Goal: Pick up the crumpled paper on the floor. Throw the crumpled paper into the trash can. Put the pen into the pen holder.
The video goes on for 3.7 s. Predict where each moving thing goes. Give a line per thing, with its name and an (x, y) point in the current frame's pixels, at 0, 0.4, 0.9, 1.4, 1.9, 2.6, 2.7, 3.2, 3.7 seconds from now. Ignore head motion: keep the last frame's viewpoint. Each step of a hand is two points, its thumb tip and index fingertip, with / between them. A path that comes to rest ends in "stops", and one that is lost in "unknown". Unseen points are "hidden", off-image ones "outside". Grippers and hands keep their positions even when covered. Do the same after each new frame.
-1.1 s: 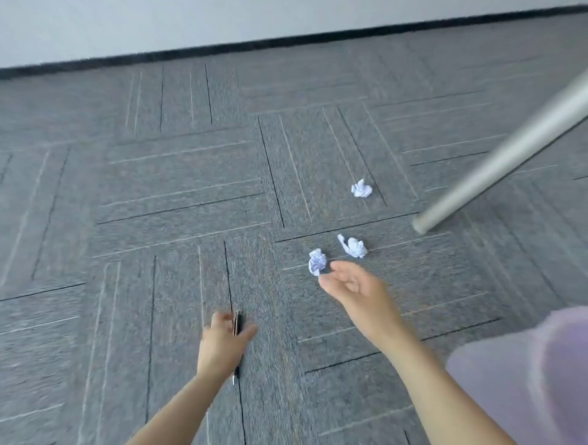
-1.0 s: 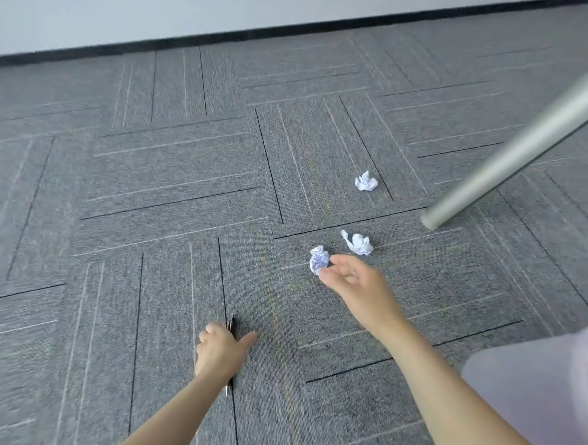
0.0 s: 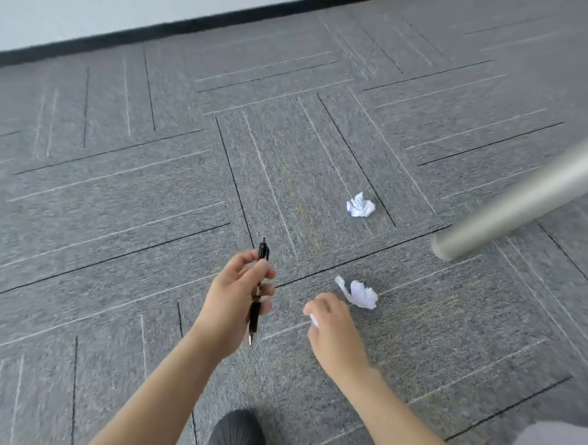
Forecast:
black pen: (257, 291) (279, 251) (288, 217) (328, 227) hidden hidden hidden hidden hidden
crumpled white paper: (316, 320) (363, 291) (343, 225) (377, 245) outside outside stops
crumpled white paper with a tail: (360, 294) (358, 287) (337, 223) (371, 241) outside outside stops
crumpled white paper: (360, 206) (360, 206) (351, 211) (386, 241) outside outside stops
left hand: (267, 264)/(269, 258) (288, 231)/(289, 224) (297, 209)/(299, 203) (330, 215)/(329, 204) outside unknown
right hand: (314, 326)/(306, 314) (352, 294)/(354, 281) (332, 220)/(335, 214) (370, 240)/(374, 231) outside unknown

